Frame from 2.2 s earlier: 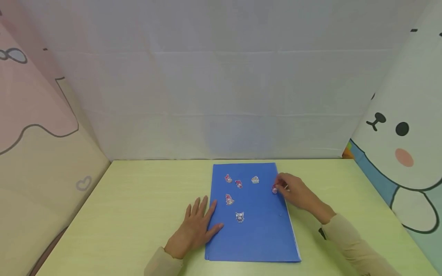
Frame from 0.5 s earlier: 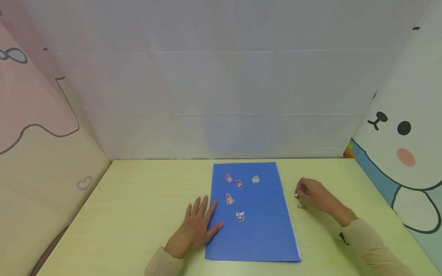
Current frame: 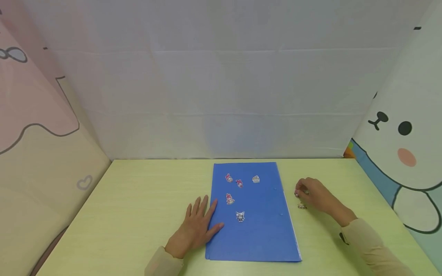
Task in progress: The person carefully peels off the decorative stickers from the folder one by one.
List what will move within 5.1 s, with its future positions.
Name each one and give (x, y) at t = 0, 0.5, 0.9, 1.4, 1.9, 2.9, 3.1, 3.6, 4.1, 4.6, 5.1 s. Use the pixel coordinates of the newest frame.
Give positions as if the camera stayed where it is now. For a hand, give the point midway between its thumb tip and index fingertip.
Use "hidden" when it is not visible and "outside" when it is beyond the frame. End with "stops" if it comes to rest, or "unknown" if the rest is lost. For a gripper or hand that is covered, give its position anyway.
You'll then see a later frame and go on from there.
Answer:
right hand: (295, 193) (291, 188) (286, 184) (278, 180) (272, 179) (260, 180) stops

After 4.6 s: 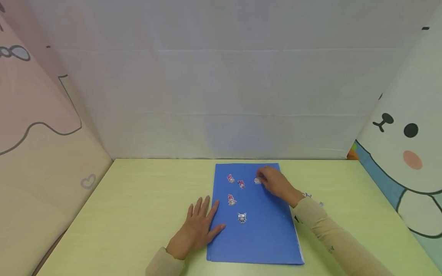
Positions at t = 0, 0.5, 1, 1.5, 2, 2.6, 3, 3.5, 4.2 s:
white character sticker: (258, 181) (258, 181) (261, 181) (265, 182) (272, 183) (278, 184) (284, 185) (295, 186) (305, 188)
right hand: (259, 178) (260, 178) (263, 178) (267, 179) (273, 180) (280, 181) (286, 182) (296, 183) (306, 184)

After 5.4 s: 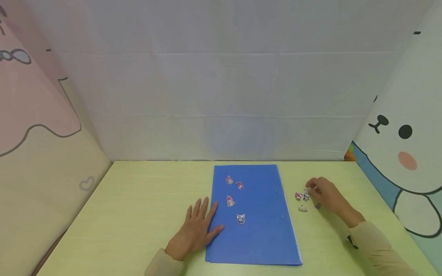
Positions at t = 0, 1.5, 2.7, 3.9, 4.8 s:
right hand: (307, 189) (297, 201) (283, 221) (280, 226) unknown

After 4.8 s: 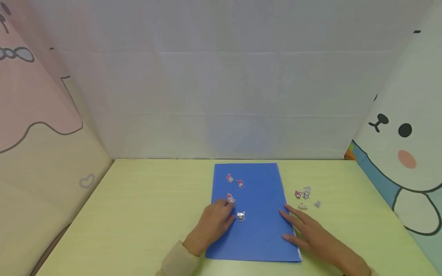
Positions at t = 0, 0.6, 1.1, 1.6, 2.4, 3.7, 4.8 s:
black and white Kuromi sticker: (241, 216) (241, 217) (242, 217) (241, 217) (230, 213) (208, 215) (200, 218)
left hand: (233, 212) (238, 214) (239, 213) (237, 212) (225, 208) (204, 211) (198, 216)

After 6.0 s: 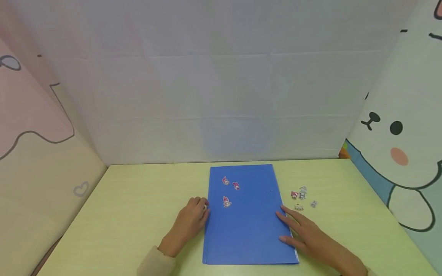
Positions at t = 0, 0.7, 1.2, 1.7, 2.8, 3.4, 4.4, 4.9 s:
left hand: (207, 208) (215, 205) (220, 202) (224, 201) (224, 200) (223, 201) (222, 201) (214, 200)

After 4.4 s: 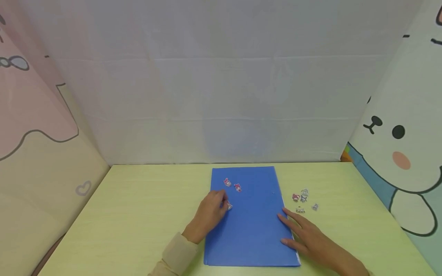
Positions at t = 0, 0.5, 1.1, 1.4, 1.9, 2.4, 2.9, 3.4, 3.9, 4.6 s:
pink hooded bunny sticker: (229, 205) (220, 206) (210, 206) (207, 206) (200, 207) (198, 210) (198, 211) hidden hidden hidden
left hand: (224, 202) (216, 201) (207, 201) (203, 202) (198, 204) (195, 206) (194, 206) (199, 202) (205, 197) (214, 192)

